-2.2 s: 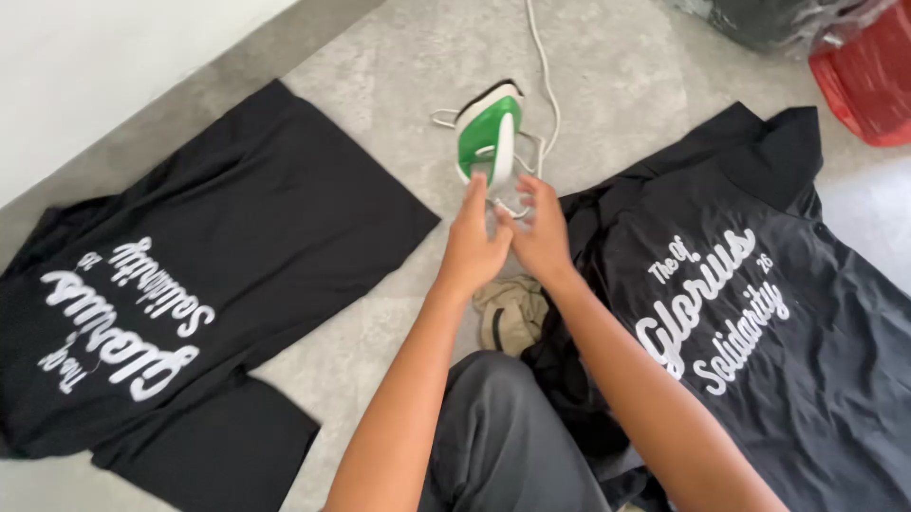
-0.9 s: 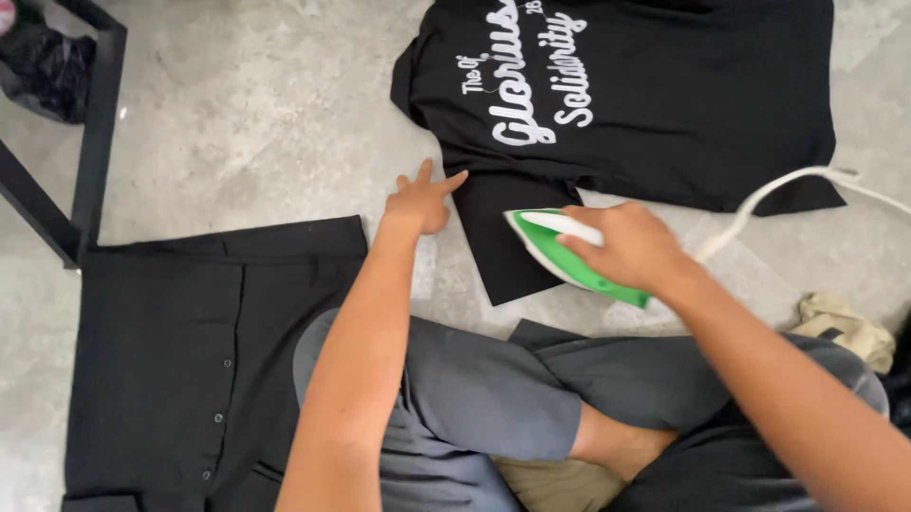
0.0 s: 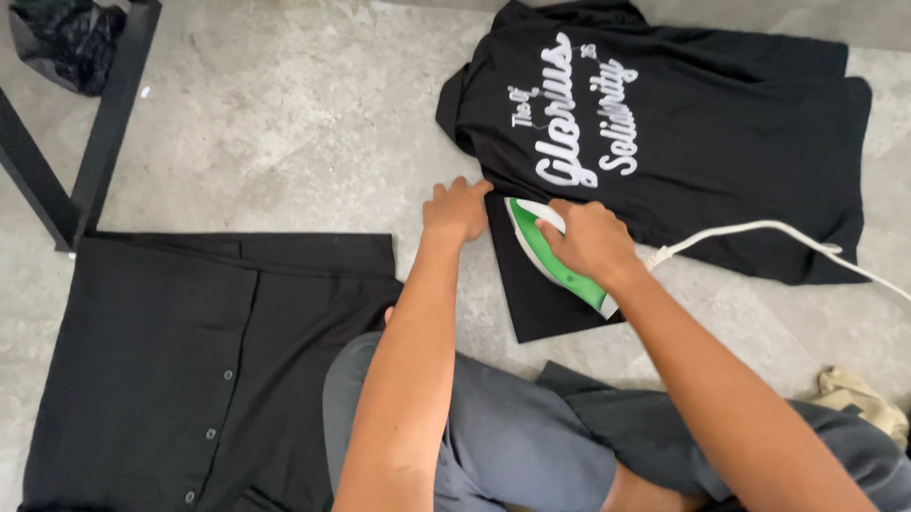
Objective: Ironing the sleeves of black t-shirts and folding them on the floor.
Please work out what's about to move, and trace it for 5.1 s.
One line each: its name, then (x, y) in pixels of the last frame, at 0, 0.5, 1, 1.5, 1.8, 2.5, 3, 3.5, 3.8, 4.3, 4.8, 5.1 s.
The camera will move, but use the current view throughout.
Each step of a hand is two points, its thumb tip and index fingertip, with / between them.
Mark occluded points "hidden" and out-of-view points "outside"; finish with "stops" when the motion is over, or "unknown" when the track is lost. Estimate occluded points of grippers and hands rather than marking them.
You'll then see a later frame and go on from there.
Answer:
green and white iron: (564, 256) (553, 256) (557, 259) (571, 275) (584, 296) (596, 291) (579, 299) (576, 292) (578, 303) (576, 259) (554, 250) (554, 257)
left hand: (477, 212)/(488, 188) (471, 210)/(483, 185) (471, 210)/(484, 188) (475, 206)/(482, 185) (473, 210)/(482, 181) (485, 235)/(482, 176) (486, 233)/(482, 174) (465, 211)/(483, 177) (464, 206)/(484, 176) (469, 197)/(487, 176) stops
right hand: (544, 227)/(550, 213) (532, 226)/(532, 217) (534, 239)/(532, 225) (545, 267)/(545, 254) (565, 311)/(556, 296) (574, 299)/(563, 283) (557, 313)/(545, 302) (555, 275)/(554, 259) (547, 312)/(543, 294) (557, 234)/(561, 216) (536, 226)/(539, 212) (525, 241)/(528, 229)

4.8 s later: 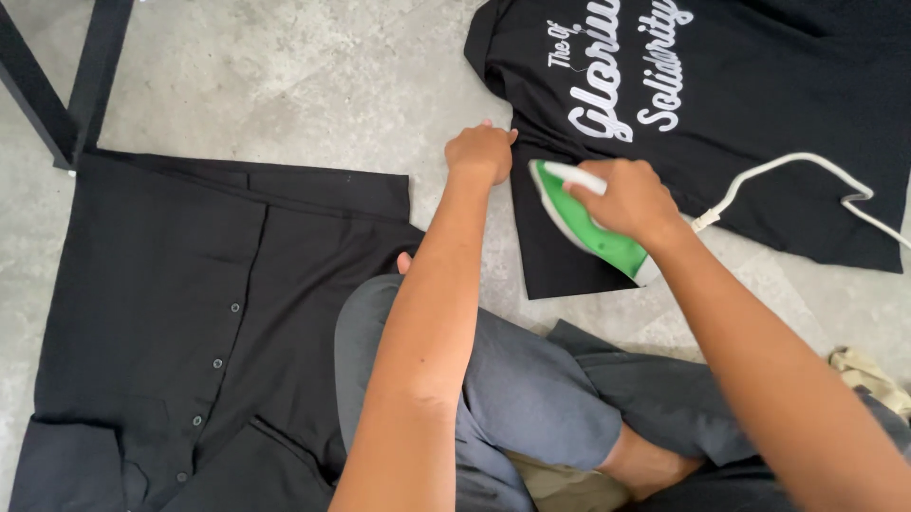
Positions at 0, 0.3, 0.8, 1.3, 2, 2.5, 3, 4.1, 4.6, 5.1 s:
green and white iron: (592, 218) (589, 225) (598, 232) (591, 235) (631, 256) (612, 255) (610, 258) (607, 257) (601, 260) (595, 267)
right hand: (571, 190)/(573, 176) (558, 206)/(559, 194) (568, 236)/(563, 215) (564, 236)/(559, 215) (615, 276)/(603, 258) (592, 272)/(585, 255) (591, 276)/(583, 259) (581, 275)/(572, 256) (590, 257)/(582, 235) (580, 283)/(569, 266)

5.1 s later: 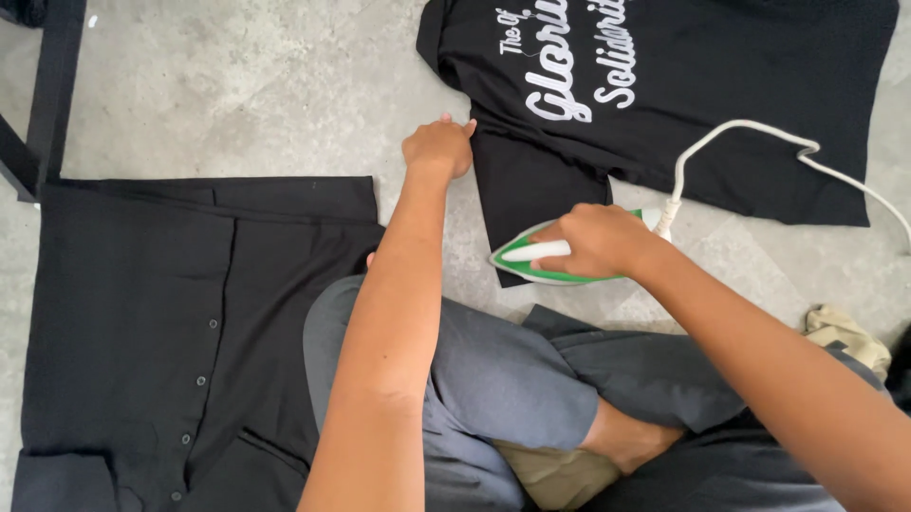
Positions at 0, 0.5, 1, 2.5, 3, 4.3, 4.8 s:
green and white iron: (574, 252) (611, 238) (811, 251) (850, 231) stops
black shirt with white lettering: (658, 68) (658, 68) (658, 68) (658, 68) (647, 82) (627, 80) (618, 84)
left hand: (456, 143)/(472, 128) (449, 136)/(442, 127) (714, 197)/(708, 191) (661, 211)/(660, 214) (500, 242)/(515, 224) (504, 205)/(501, 189) (477, 200)/(467, 197)
right hand: (544, 265)/(534, 250) (676, 242)/(679, 232) outside (904, 280)/outside (628, 256)/(602, 244) (599, 207)/(609, 190) (575, 208)/(583, 176)

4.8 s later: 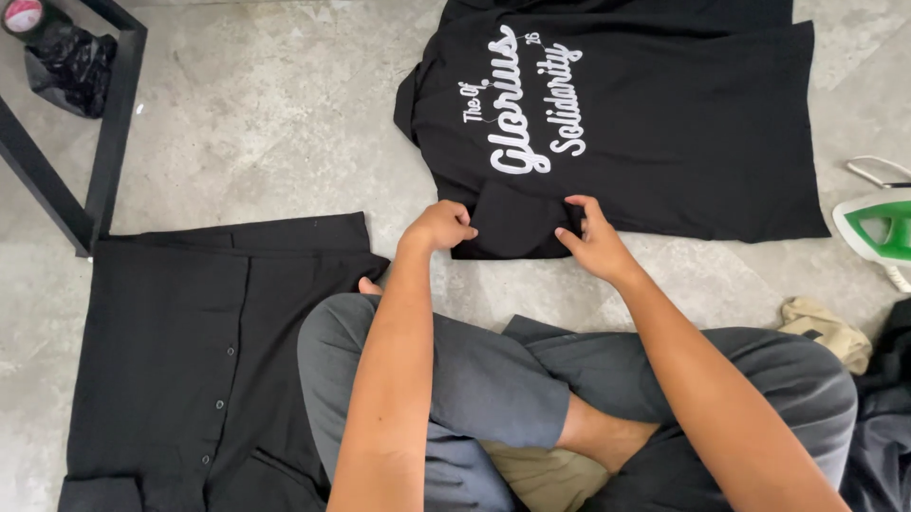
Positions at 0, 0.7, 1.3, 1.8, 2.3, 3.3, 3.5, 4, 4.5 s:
left hand: (472, 234)/(464, 232) (467, 240)/(460, 240) (464, 221)/(461, 217) (469, 215)/(463, 209) (471, 216)/(460, 213) (496, 224)/(478, 176) (473, 212)/(454, 193) (466, 227)/(453, 235) (460, 242)/(449, 241)
right hand: (562, 234)/(567, 204) (563, 228)/(563, 212) (553, 229)/(559, 220) (537, 244)/(535, 214) (527, 252)/(528, 220) (659, 219)/(689, 185) (590, 231)/(595, 212) (562, 250)/(567, 238) (562, 258)/(567, 238)

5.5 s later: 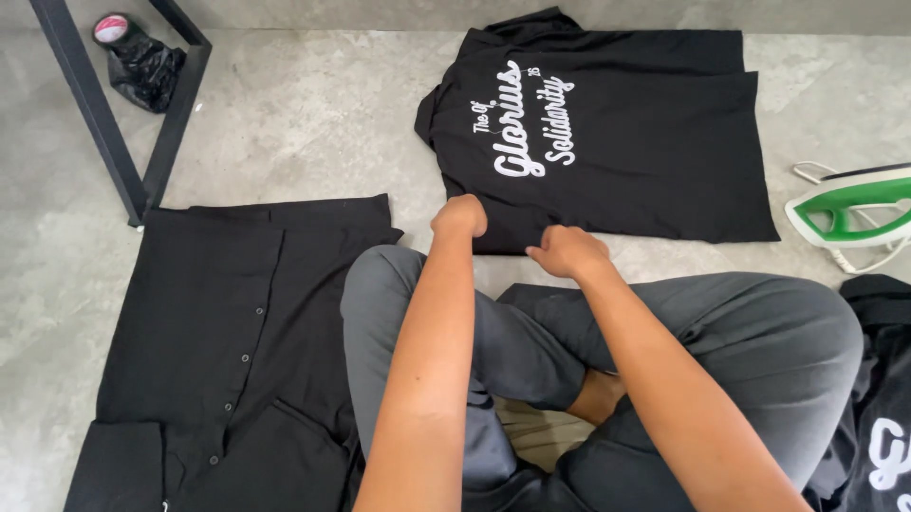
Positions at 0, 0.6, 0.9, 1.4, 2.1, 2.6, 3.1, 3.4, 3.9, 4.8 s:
green and white iron: (854, 206) (854, 206) (854, 206) (854, 206) (854, 206) (854, 206) (854, 206) (854, 206) (826, 213) (644, 202)
black shirt with white lettering: (598, 131) (595, 121) (595, 117) (589, 116) (588, 114) (590, 116) (573, 130) stops
left hand: (467, 228)/(471, 220) (450, 215)/(446, 212) (460, 209)/(451, 210) (443, 196)/(440, 194) (492, 185)/(482, 184) (499, 190)/(491, 189) (579, 184)/(578, 175) (782, 227)/(790, 200) (897, 222)/(883, 187) (540, 243)/(544, 224)
right hand: (533, 253)/(546, 256) (553, 236)/(565, 249) (556, 226)/(565, 240) (547, 227)/(559, 243) (552, 202)/(561, 206) (548, 211)/(556, 202) (631, 201)/(640, 197) (846, 208)/(869, 207) (856, 196)/(875, 191) (634, 153)/(633, 146)

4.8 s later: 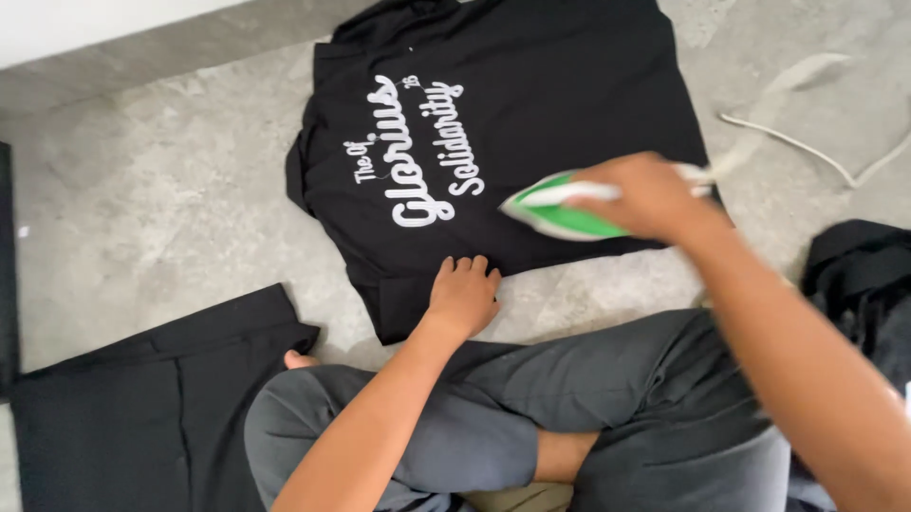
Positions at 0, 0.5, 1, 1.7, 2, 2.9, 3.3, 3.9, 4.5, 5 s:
green and white iron: (598, 203) (622, 214) (606, 225) (649, 200) (642, 213) (650, 186) (662, 188) (659, 208) (644, 224) (596, 221)
right hand: (580, 203)/(576, 185) (600, 215)/(600, 204) (591, 222)/(590, 210) (630, 184)/(633, 173) (621, 212)/(620, 196) (654, 129)/(665, 131) (661, 134)/(667, 134) (643, 191)/(641, 175) (619, 221)/(617, 209) (560, 209)/(553, 196)

